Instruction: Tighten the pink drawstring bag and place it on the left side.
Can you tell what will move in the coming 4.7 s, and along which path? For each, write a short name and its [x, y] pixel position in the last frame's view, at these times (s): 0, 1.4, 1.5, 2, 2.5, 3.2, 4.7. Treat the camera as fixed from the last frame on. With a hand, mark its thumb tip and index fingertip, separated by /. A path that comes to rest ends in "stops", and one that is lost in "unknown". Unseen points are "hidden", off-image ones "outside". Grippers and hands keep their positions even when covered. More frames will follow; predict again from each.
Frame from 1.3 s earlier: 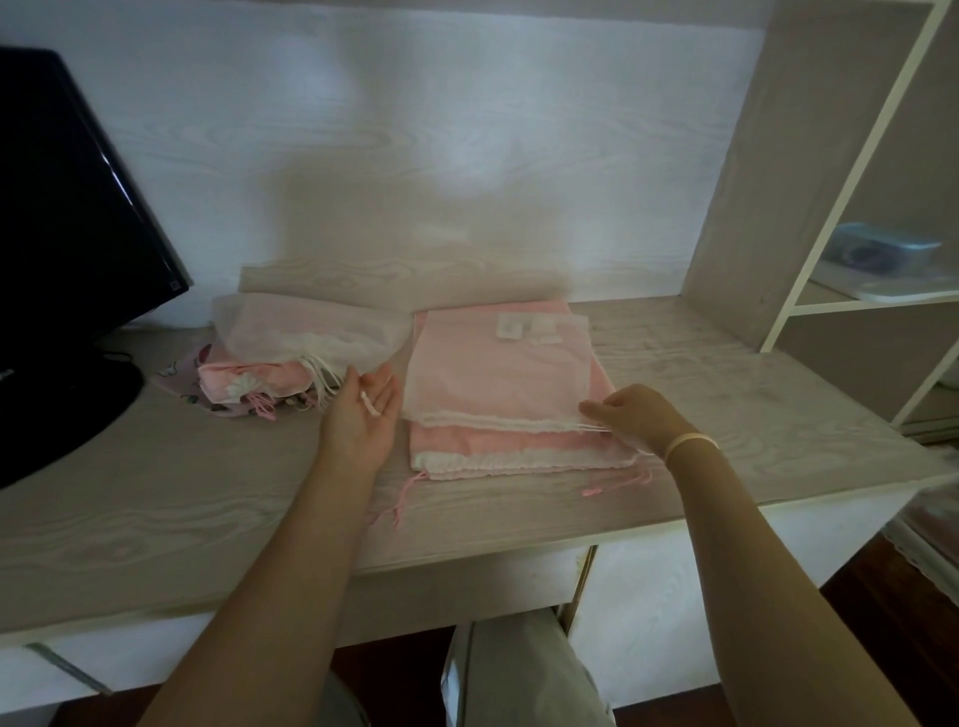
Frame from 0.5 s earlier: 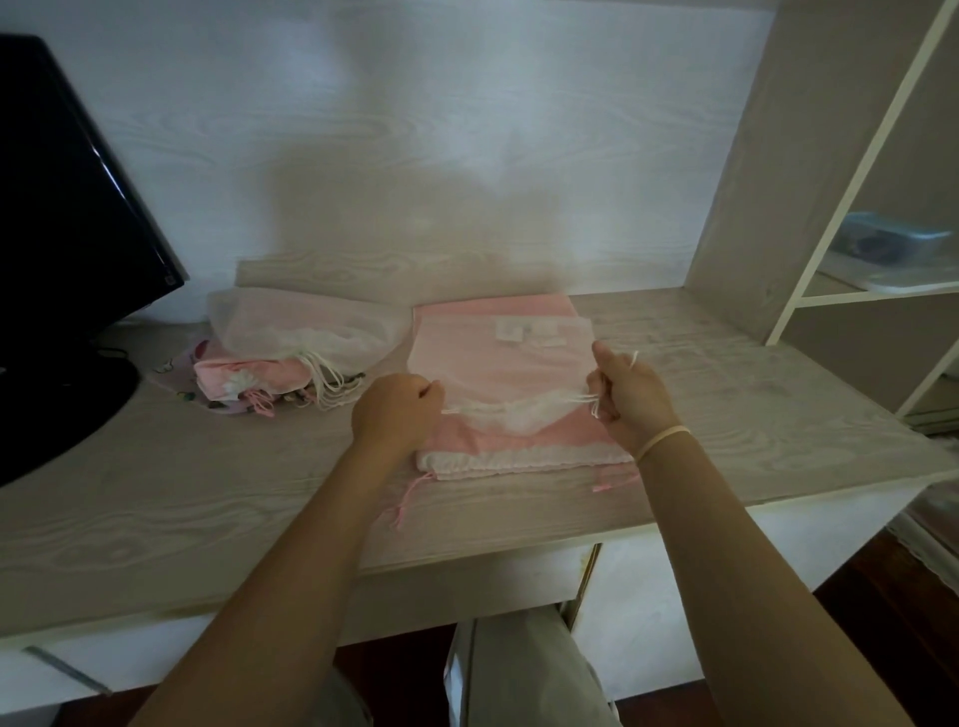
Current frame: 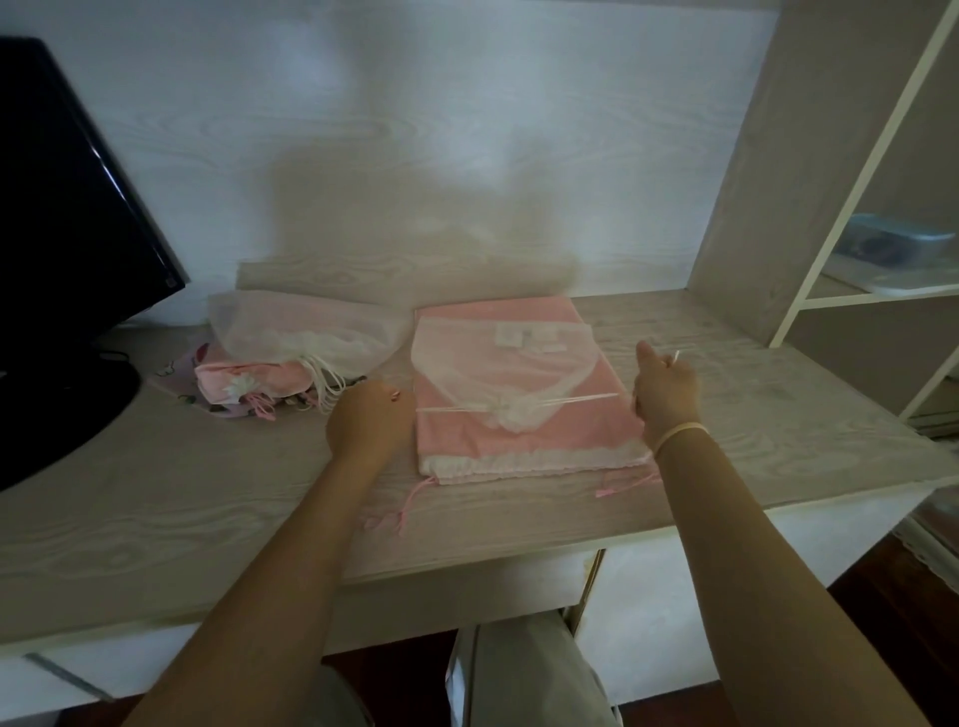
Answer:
translucent white drawstring bag: [505, 367] [507, 351] [505, 348] [506, 348] [501, 354] [478, 353] [495, 348]
left hand: [396, 394]/[392, 417] [498, 359]/[506, 376] [492, 353]/[505, 367] [476, 344]/[487, 347] [483, 373]/[498, 385] [508, 372]/[523, 395] [478, 371]/[488, 381]
right hand: [637, 350]/[645, 371] [520, 368]/[531, 393] [530, 354]/[524, 369] [537, 349]/[534, 352] [530, 372]/[523, 372] [484, 312]/[475, 319] [497, 381]/[499, 398]

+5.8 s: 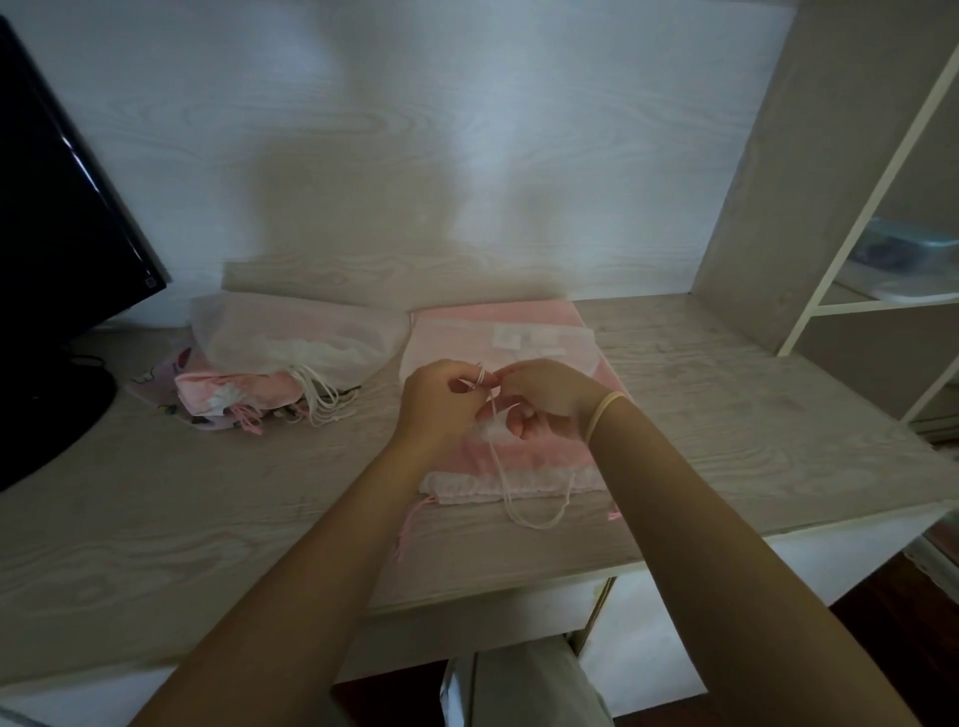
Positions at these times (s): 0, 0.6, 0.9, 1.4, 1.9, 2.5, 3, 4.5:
translucent white drawstring bag: [499, 351] [490, 368] [495, 369] [495, 371] [495, 376] [502, 366] [512, 360] [504, 367]
left hand: [487, 388]/[494, 379] [454, 373]/[466, 377] [460, 374]/[472, 383] [451, 381]/[453, 393] [436, 384]/[441, 400] [489, 432]/[483, 402] [501, 406]/[503, 397] [476, 408]/[469, 437]
right hand: [503, 395]/[481, 397] [558, 339]/[551, 328] [549, 342]/[531, 323] [530, 365]/[549, 394] [543, 370]/[560, 394] [565, 376]/[560, 386] [532, 413]/[527, 392] [549, 404]/[569, 417]

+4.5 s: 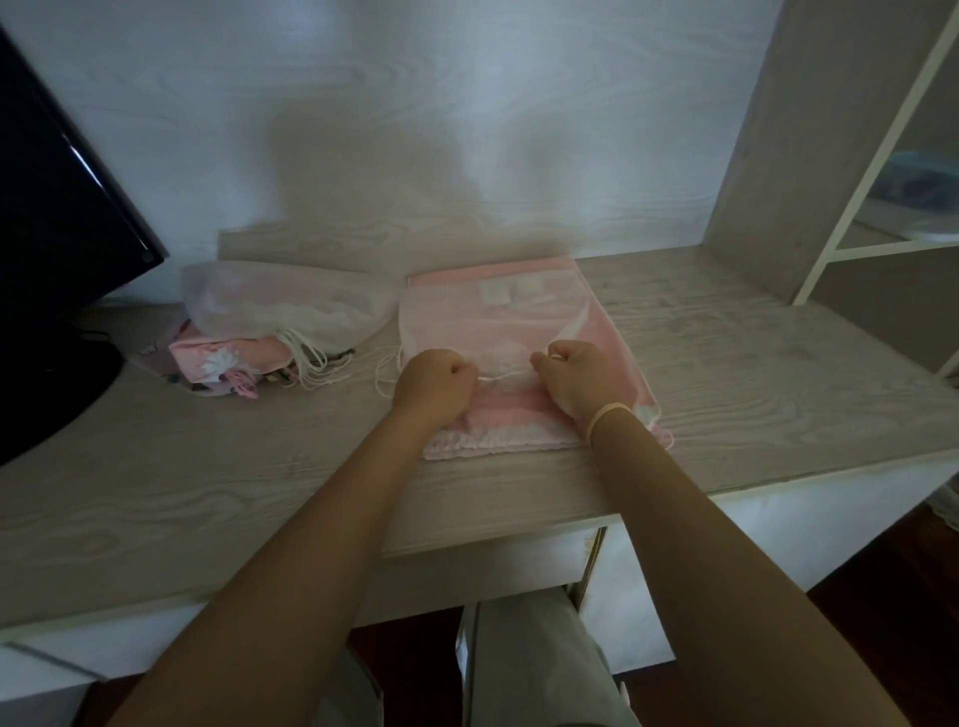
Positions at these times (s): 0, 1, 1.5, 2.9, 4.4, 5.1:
translucent white drawstring bag: [491, 322] [475, 319] [457, 311] [470, 309] [488, 313] [486, 312]
left hand: [465, 366]/[457, 395] [509, 367]/[489, 388] [475, 343]/[498, 362] [468, 337]/[466, 344] [469, 380]/[467, 367] [457, 362]/[443, 385]
right hand: [540, 359]/[558, 371] [494, 303]/[501, 336] [502, 330]/[482, 331] [476, 354]/[479, 346] [474, 365]/[481, 373] [477, 361]/[474, 358]

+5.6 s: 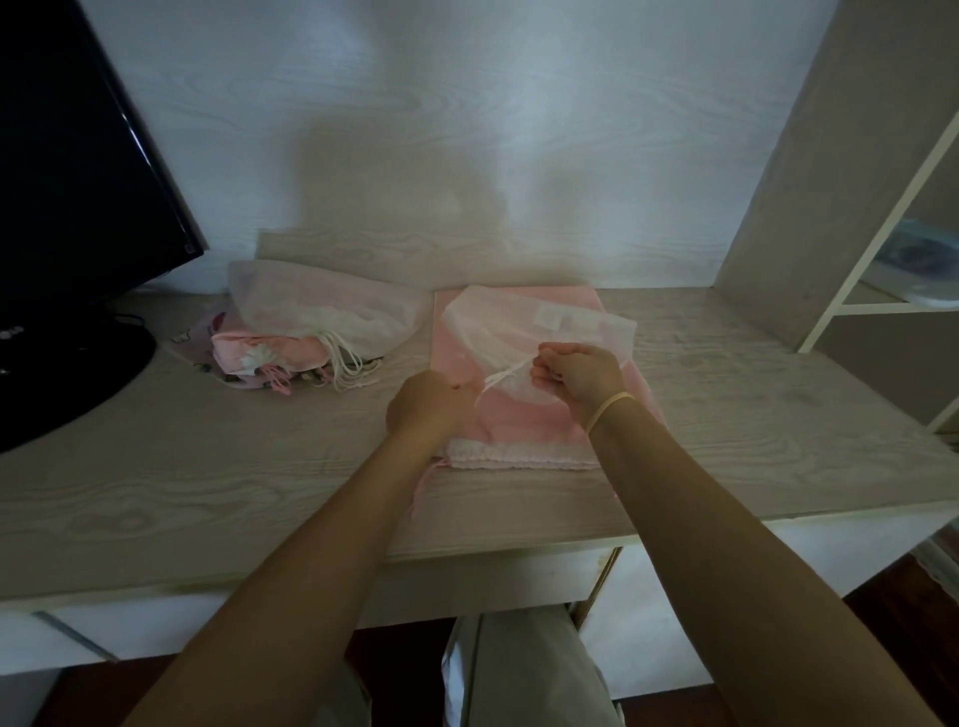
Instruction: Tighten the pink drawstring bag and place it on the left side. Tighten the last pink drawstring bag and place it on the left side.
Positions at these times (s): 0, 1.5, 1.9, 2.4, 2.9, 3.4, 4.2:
translucent white drawstring bag: [527, 339] [517, 321] [349, 225] [255, 279] [257, 310] [291, 323] [291, 323]
pink drawstring bag with white trim: [521, 420] [521, 420] [521, 420] [521, 420] [521, 420] [521, 420] [537, 343]
left hand: [478, 373]/[456, 401] [522, 370]/[512, 374] [283, 248]/[274, 247] [315, 288]/[313, 292] [326, 325]/[324, 301] [444, 422]/[426, 436] [414, 367]/[418, 371]
right hand: [540, 357]/[535, 352] [565, 346]/[562, 363] [408, 273]/[410, 228] [315, 309]/[329, 307] [386, 356]/[404, 324] [451, 461]/[458, 388] [578, 401]/[616, 360]

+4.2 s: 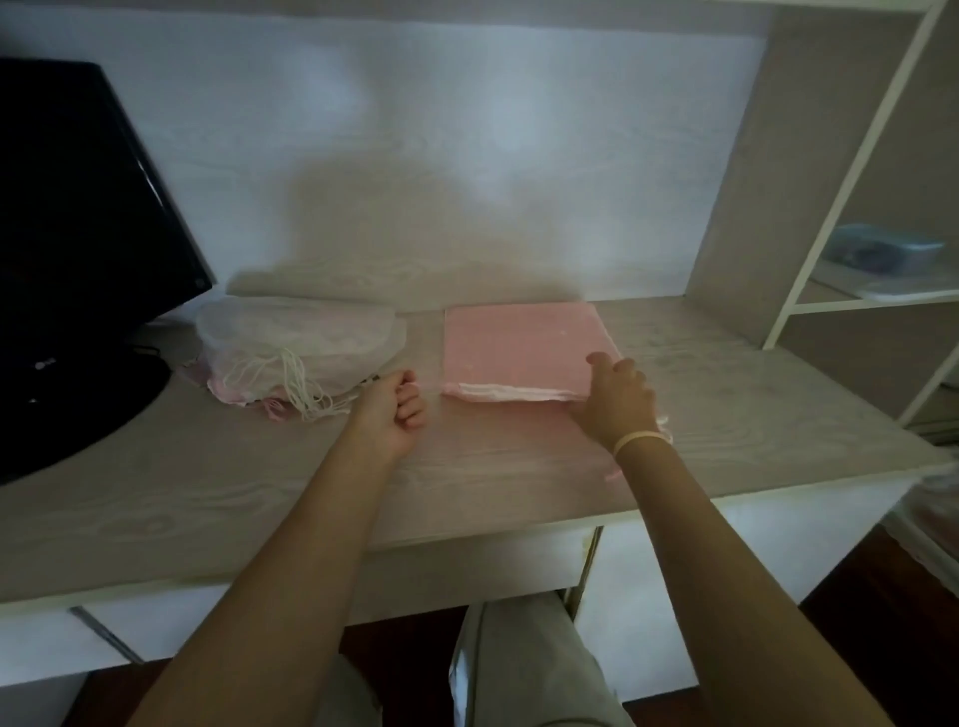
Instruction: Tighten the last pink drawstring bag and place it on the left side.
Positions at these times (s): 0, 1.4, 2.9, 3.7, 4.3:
pink drawstring bag with white trim: [524, 352] [526, 371] [533, 362] [525, 375] [515, 357]
left hand: [411, 375]/[414, 378] [392, 393]/[391, 391] [374, 400]/[385, 420] [394, 375]/[393, 396] [458, 392]/[448, 416]
right hand: [560, 399]/[593, 361] [665, 382]/[662, 370] [730, 403]/[706, 392] [627, 400]/[640, 421] [595, 377]/[605, 401]

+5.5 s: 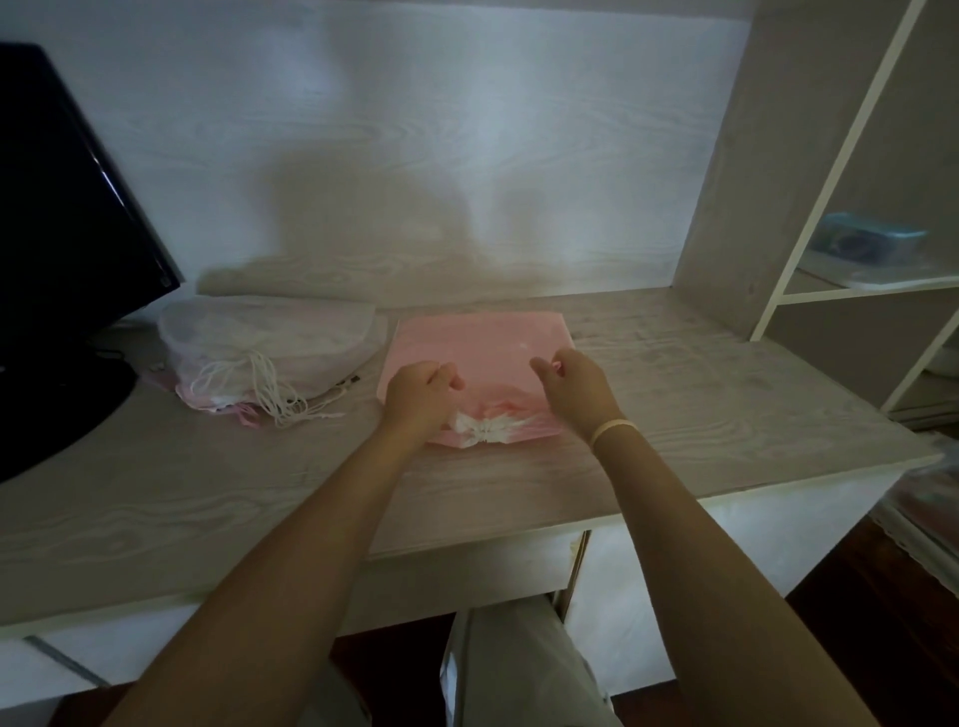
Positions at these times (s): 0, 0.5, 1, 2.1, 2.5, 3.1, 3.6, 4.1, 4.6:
pink drawstring bag with white trim: [487, 372] [481, 370] [477, 362] [474, 358] [483, 339] [500, 344] [495, 342] [494, 344] [488, 337]
left hand: [450, 362]/[464, 385] [464, 316]/[452, 335] [487, 416]/[439, 423] [497, 393]/[499, 415] [488, 350]/[489, 374] [493, 360]/[506, 370] [494, 361]/[504, 371] [488, 365]/[499, 374] [499, 386]/[498, 365]
right hand: [531, 361]/[547, 384] [510, 276]/[510, 300] [482, 417]/[519, 415] [483, 330]/[482, 346] [497, 340]/[508, 366] [498, 449]/[508, 472] [493, 371]/[516, 402] [493, 408]/[510, 432] [505, 366]/[496, 355]

